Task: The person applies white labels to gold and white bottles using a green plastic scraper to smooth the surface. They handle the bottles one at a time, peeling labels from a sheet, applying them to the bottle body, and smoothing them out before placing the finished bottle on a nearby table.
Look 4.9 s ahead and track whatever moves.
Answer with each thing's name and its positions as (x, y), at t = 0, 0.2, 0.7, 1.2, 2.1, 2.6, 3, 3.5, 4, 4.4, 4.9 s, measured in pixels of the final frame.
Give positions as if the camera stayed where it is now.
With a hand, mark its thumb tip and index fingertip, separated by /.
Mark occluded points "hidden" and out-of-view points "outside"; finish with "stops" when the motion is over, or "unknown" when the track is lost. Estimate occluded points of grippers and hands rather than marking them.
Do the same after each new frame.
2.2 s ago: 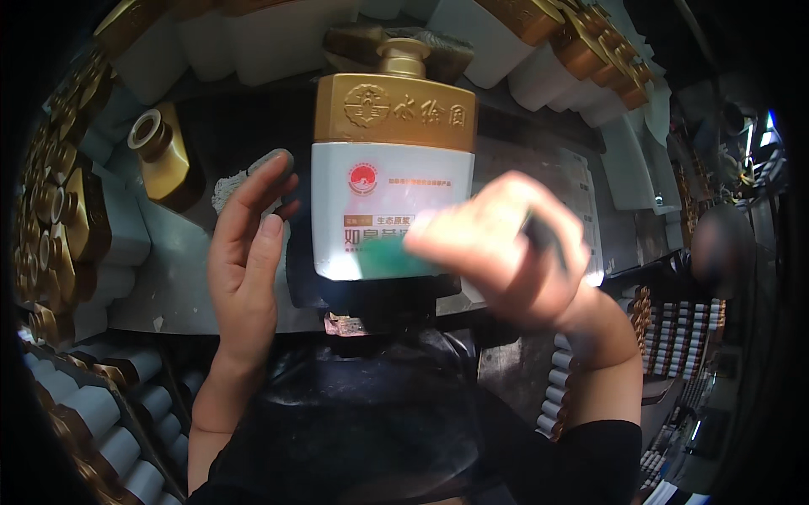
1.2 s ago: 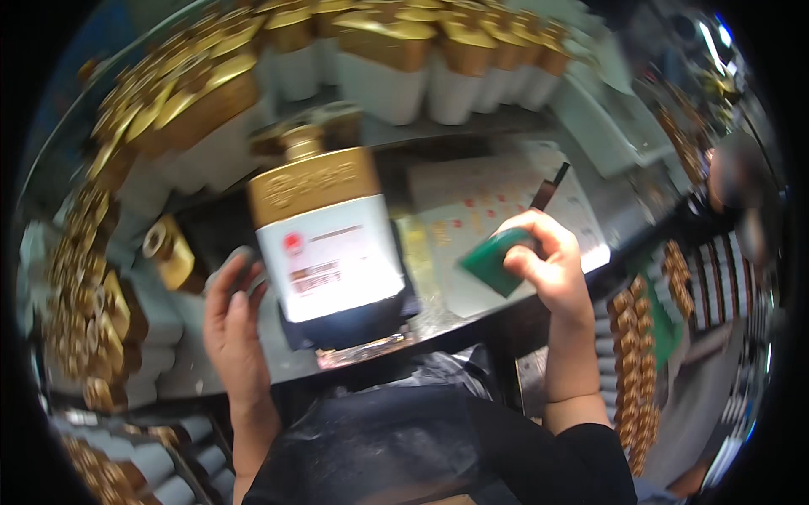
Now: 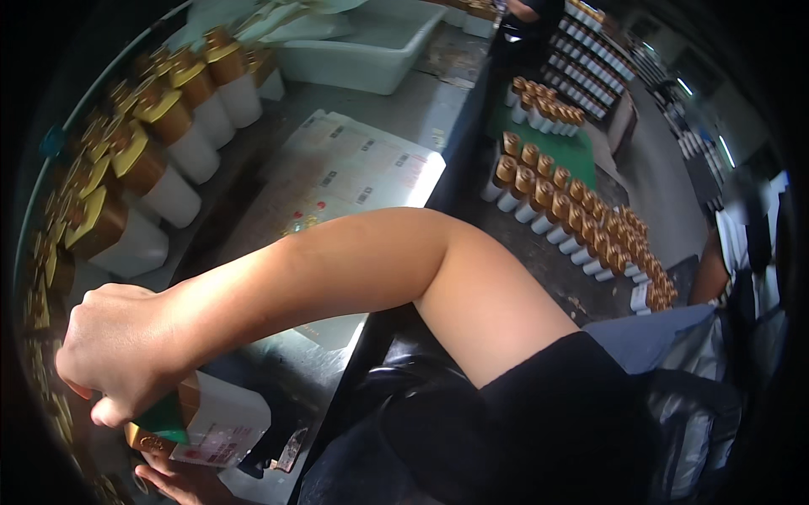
gold and white bottle: (202, 419) (205, 428) (197, 418) (198, 415) (189, 405) (175, 421) (176, 427) (180, 430) (180, 435) (181, 431) (171, 434)
green plastic scraper: (164, 418) (182, 416) (359, 240) (302, 231) (182, 390) (178, 411) (181, 399) (176, 407) (179, 405) (177, 388) (152, 386)
small neck label: hidden hidden hidden hidden (130, 366) (137, 394) (139, 402) (141, 409) (143, 413) (143, 408) (143, 419)
left hand: (137, 456)/(131, 423) (162, 479)/(151, 443) (151, 460)/(146, 425) (141, 451)/(141, 413) (126, 404)/(134, 369) (132, 406)/(129, 388) (138, 416)/(127, 396) (142, 419)/(130, 402) (145, 427)/(130, 406) stops
right hand: (113, 405)/(108, 375) (112, 398)/(105, 368) (308, 226)/(306, 227) (265, 231)/(258, 227) (135, 368)/(139, 359) (138, 394)/(137, 383) (139, 391)/(140, 379) (139, 410)/(141, 387) (142, 413)/(146, 391) (133, 399)/(137, 372) (137, 413)/(113, 393)

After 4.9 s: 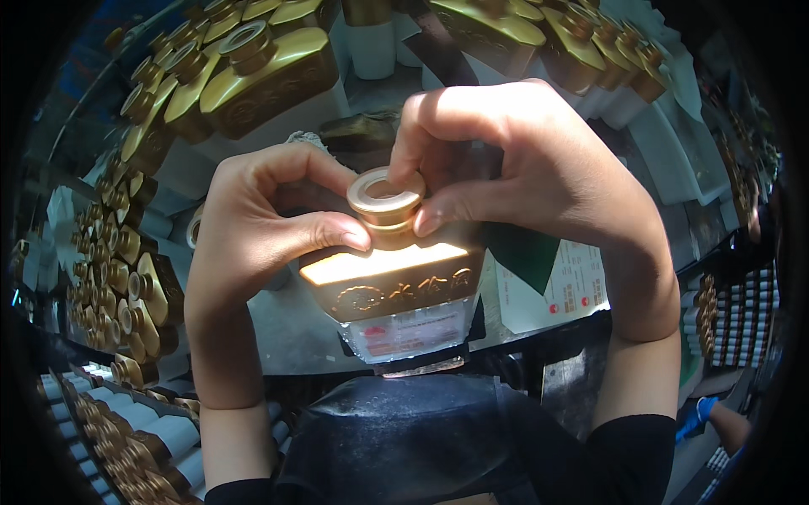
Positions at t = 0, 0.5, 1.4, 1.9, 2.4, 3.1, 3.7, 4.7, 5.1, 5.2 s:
gold and white bottle: (397, 278) (403, 272) (388, 300) (384, 301) (371, 320) (380, 312) (394, 293) (390, 282) stops
green plastic scraper: (525, 255) (527, 237) (531, 234) (515, 243) (520, 247) (526, 254) (540, 254) (526, 247) (515, 269) (511, 271)
small neck label: (392, 234) (390, 219) (387, 250) (386, 224) (377, 246) (387, 238) (387, 216) hidden hidden hidden
left hand: (367, 238)/(361, 198) (371, 326)/(358, 244) (274, 278)/(310, 218) (287, 257)/(320, 207) (286, 256)/(320, 208) (287, 259)/(320, 212) (282, 257)/(316, 212) (278, 244)/(322, 215) stops
right hand: (418, 231)/(409, 178) (425, 199)/(404, 182) (524, 339)/(535, 320) (493, 326)/(514, 314) (476, 319)/(492, 306) (487, 330)/(509, 326) (430, 180)/(410, 171) (469, 266)/(406, 241) (451, 286)/(405, 248) (449, 290)/(408, 248)

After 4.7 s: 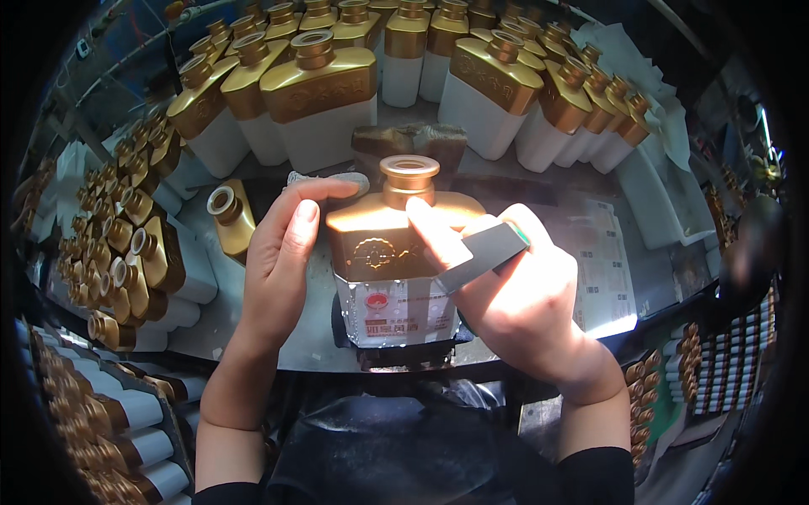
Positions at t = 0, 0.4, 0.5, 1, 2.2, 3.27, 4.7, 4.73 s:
green plastic scraper: (518, 235) (508, 251) (505, 254) (500, 255) hidden hidden hidden hidden
left hand: (308, 206)/(348, 194) (310, 208)/(350, 194) (309, 210)/(349, 195) (312, 209)/(351, 193) (308, 203)/(349, 188) (308, 215)/(350, 196) (304, 223)/(348, 204) (304, 223)/(347, 204)
right hand: (467, 256)/(421, 216) (451, 271)/(420, 220) (449, 275)/(422, 221) (451, 284)/(424, 224) (434, 362)/(422, 335) (424, 294)/(431, 246) (405, 311)/(433, 289) (402, 311)/(433, 288)

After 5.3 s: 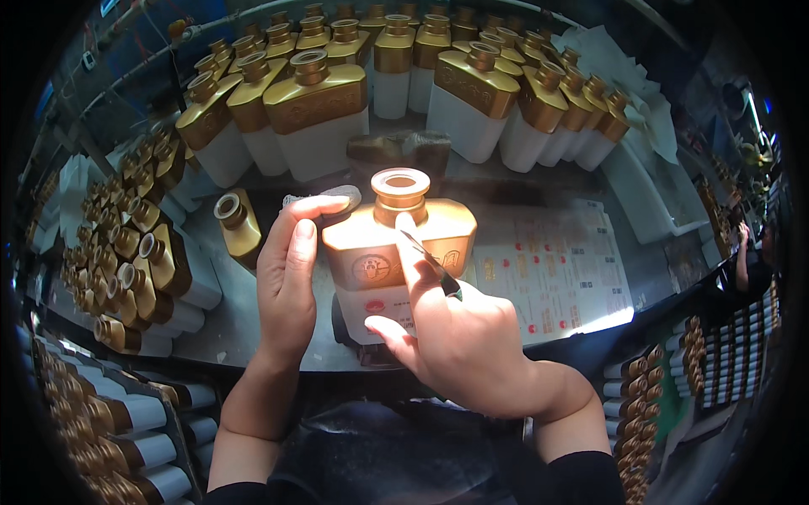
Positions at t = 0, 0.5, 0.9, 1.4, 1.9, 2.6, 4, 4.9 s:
left hand: (305, 223)/(341, 207) (312, 227)/(346, 207) (313, 228)/(349, 206) (314, 222)/(348, 200) (314, 220)/(350, 199) (312, 204)/(350, 187) (313, 201)/(353, 187) (292, 192)/(343, 181)
right hand: (381, 327)/(418, 302) (377, 332)/(410, 268) (378, 334)/(409, 261) (377, 345)/(411, 249) (379, 359)/(418, 273) (390, 371)/(408, 279) (391, 352)/(407, 295) (483, 200)/(463, 173)

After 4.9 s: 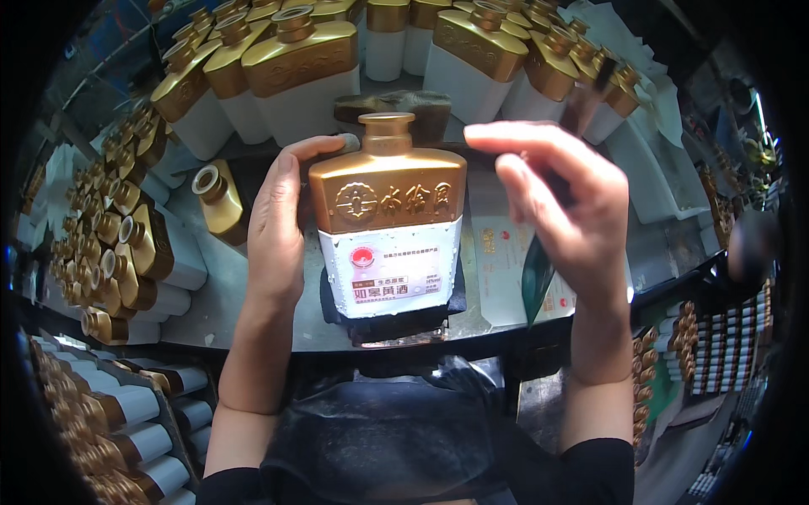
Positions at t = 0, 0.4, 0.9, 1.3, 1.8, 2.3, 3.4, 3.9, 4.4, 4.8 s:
gold and white bottle: (389, 225) (395, 221) (401, 236) (385, 303) (610, 379) (556, 492) (595, 497) hidden hidden hidden
gold and white bottle: hidden hidden hidden (601, 118) (601, 118) (601, 118) (601, 118) (601, 118) (603, 126) (654, 225)
green plastic scraper: (536, 278) (521, 183) (544, 225) (392, 284) (607, 402) (554, 503) (593, 488) (652, 242) (611, 145) (680, 243)
left hand: (277, 157)/(335, 144) (256, 182)/(320, 141) (308, 180)/(345, 159) (353, 101)/(396, 109) (496, 164)/(503, 162) (564, 246)/(558, 230) (515, 126)/(504, 113) (419, 271)/(435, 265) (359, 280)/(377, 264) (454, 293)/(476, 287)
right hand: (498, 168)/(475, 136) (405, 119)/(403, 125) (416, 159)/(401, 153) (310, 299)/(301, 231) (654, 350)/(641, 315) (582, 492)/(573, 496) (616, 483)/(614, 482) (661, 197)/(661, 183) (608, 112)/(612, 116) (663, 191)/(663, 197)

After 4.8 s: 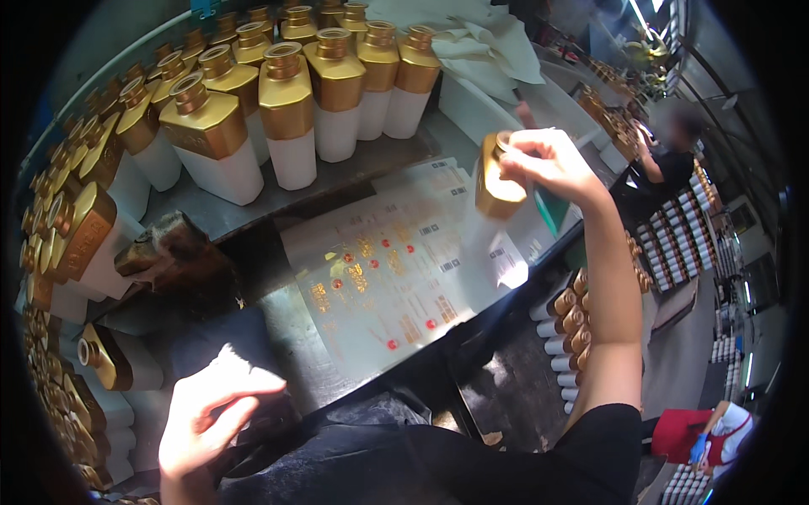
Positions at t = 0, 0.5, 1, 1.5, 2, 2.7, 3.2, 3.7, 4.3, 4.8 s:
gold and white bottle: (498, 208) (209, 366) (181, 328) (158, 345) (158, 342) (187, 333) (188, 336) (190, 335) (199, 332) (197, 333)
green plastic scraper: (550, 208) (384, 328) (542, 343) (485, 326) hidden hidden hidden hidden (285, 399) (279, 386)
printed label with barcode: hidden hidden (470, 274) (470, 274) (470, 274) (481, 297) (284, 337) (159, 387) (187, 366) (190, 369)
left hand: (252, 400)/(271, 387) (183, 397)/(165, 346) (130, 342)/(147, 321) (109, 369)/(113, 336) (110, 363)/(97, 333) (183, 371)/(184, 332) (243, 430)/(254, 416) (180, 367)/(118, 317) (175, 369)/(121, 321) (171, 364)/(120, 313)
right hand: (502, 159)/(508, 163) (320, 243)/(302, 239) (542, 285)/(529, 284) (470, 280)/(463, 263) (477, 323)/(475, 295) (493, 315)/(493, 310) (341, 342)/(330, 328) (236, 409)/(219, 400) (214, 358)/(220, 274) (213, 347)/(218, 285)

